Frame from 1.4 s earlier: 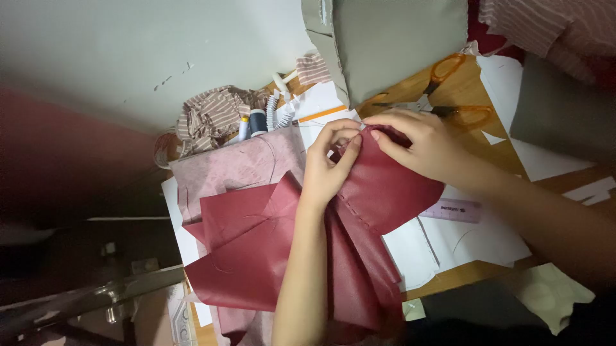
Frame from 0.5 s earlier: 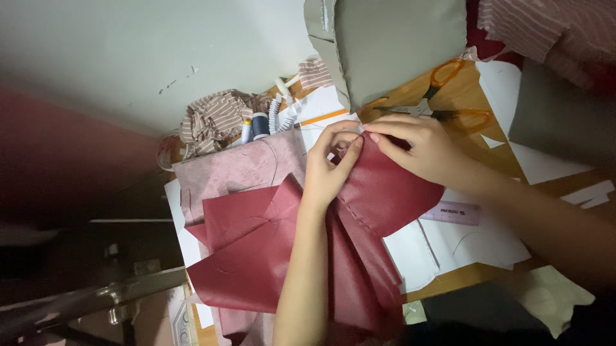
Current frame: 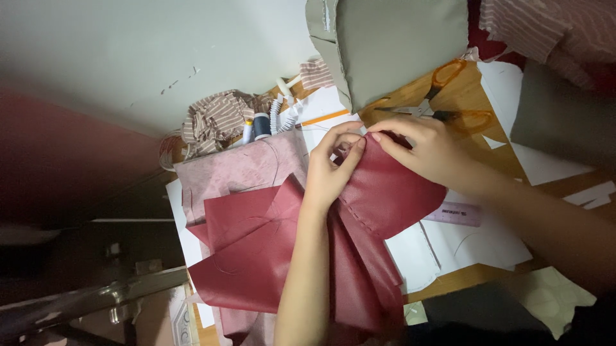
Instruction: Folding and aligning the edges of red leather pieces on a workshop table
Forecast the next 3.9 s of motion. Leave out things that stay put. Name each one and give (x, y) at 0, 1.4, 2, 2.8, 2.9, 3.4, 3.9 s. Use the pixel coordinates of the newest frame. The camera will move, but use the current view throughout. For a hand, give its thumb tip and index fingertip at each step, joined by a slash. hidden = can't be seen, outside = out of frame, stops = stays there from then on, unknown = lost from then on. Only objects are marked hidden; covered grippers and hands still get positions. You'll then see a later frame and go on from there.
left hand: (363, 142)/(361, 124) (363, 145)/(359, 118) (364, 145)/(361, 118) (362, 144)/(362, 122) (364, 144)/(364, 123) (370, 145)/(371, 135) (372, 148)/(370, 142)

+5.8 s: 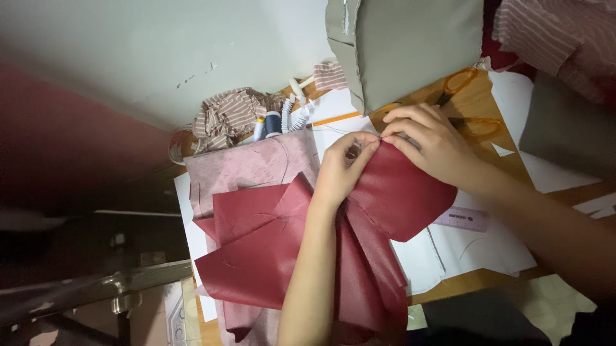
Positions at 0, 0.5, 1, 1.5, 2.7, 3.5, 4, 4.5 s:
right hand: (388, 138)/(387, 135) (389, 133)/(385, 120) (387, 137)/(385, 133) (389, 136)/(387, 135) (385, 137)/(381, 123) (388, 138)/(389, 137) (388, 137)/(389, 137) (386, 136)/(382, 126)

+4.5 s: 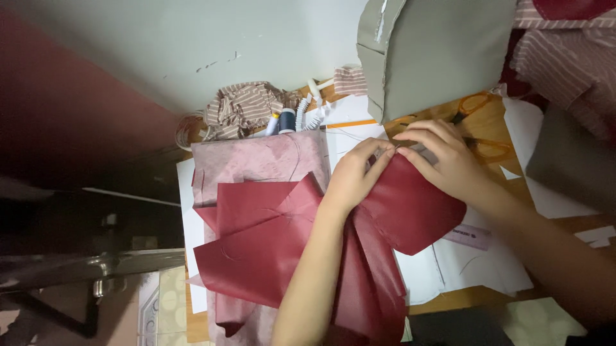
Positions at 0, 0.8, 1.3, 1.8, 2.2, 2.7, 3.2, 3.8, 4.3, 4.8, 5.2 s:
left hand: (393, 151)/(397, 150) (393, 149)/(397, 150) (396, 153)/(398, 152) (395, 155)/(397, 152) (395, 152)/(397, 150) (395, 155)/(395, 150) (396, 157)/(396, 149) (395, 165)/(395, 156) (393, 155)/(399, 151) (389, 157)/(392, 156) (389, 159)/(393, 153)
right hand: (402, 147)/(399, 137) (402, 147)/(396, 141) (406, 147)/(403, 145) (408, 142)/(402, 138) (402, 148)/(399, 144) (404, 148)/(402, 145) (404, 145)/(400, 145) (404, 144)/(401, 145) (403, 148)/(402, 146) (399, 157)/(396, 154) (402, 156)/(398, 151)

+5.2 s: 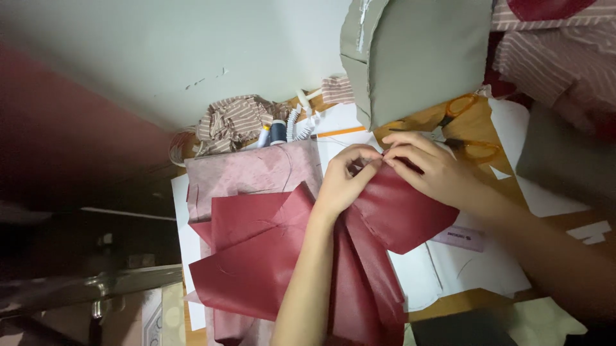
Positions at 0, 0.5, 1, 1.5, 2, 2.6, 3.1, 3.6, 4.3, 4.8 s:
right hand: (391, 161)/(387, 156) (389, 167)/(383, 164) (390, 162)/(387, 158) (392, 156)/(388, 153) (394, 154)/(389, 152) (395, 153)/(392, 151) (393, 155)/(388, 152) (389, 157)/(385, 150) (383, 157)/(378, 150) (383, 151)/(378, 147)

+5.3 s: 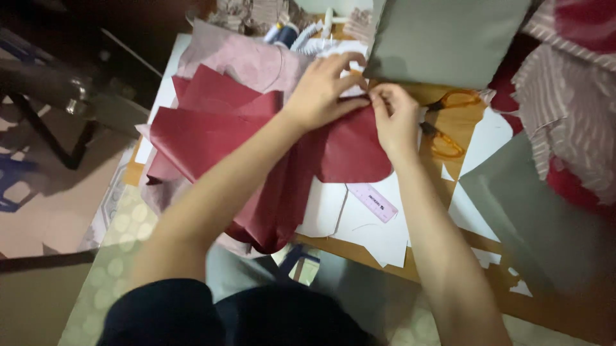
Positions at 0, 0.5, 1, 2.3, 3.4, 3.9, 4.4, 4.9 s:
red leather piece with stitched seam: (353, 147) (342, 145) (340, 142) (350, 143) (346, 147) stops
left hand: (368, 100)/(363, 83) (351, 86)/(361, 79) (345, 85)/(354, 78) (354, 95)/(361, 84) (353, 97)/(358, 90) (355, 100)/(361, 93) (353, 100)/(356, 99) (354, 99)/(355, 100)
right hand: (374, 94)/(371, 91) (363, 101)/(364, 99) (371, 98)/(371, 96) (373, 92)/(371, 93) (367, 99)/(367, 95) (366, 102)/(365, 98) stops

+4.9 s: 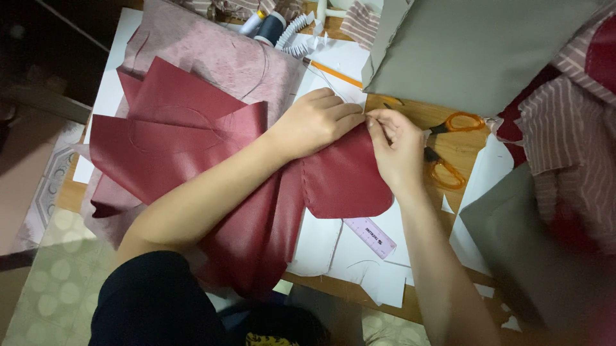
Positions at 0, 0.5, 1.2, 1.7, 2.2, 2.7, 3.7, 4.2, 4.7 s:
red leather piece with stitched seam: (344, 173) (346, 173) (345, 171) (340, 173) (336, 174) (333, 171) (333, 162) (335, 160) (337, 157)
left hand: (358, 119)/(358, 118) (361, 121)/(358, 116) (347, 119)/(350, 115) (353, 119)/(358, 114) (351, 124)/(357, 118) (347, 123)/(349, 117) (349, 110)/(349, 104) (347, 104)/(351, 96) (344, 100)/(353, 90)
right hand: (370, 121)/(367, 112) (368, 117)/(367, 115) (374, 120)/(370, 123) (367, 121)/(367, 123) (362, 126)/(361, 124) (363, 123)/(360, 119) (359, 102)/(361, 101) (362, 102)/(362, 100) (364, 99)/(365, 98)

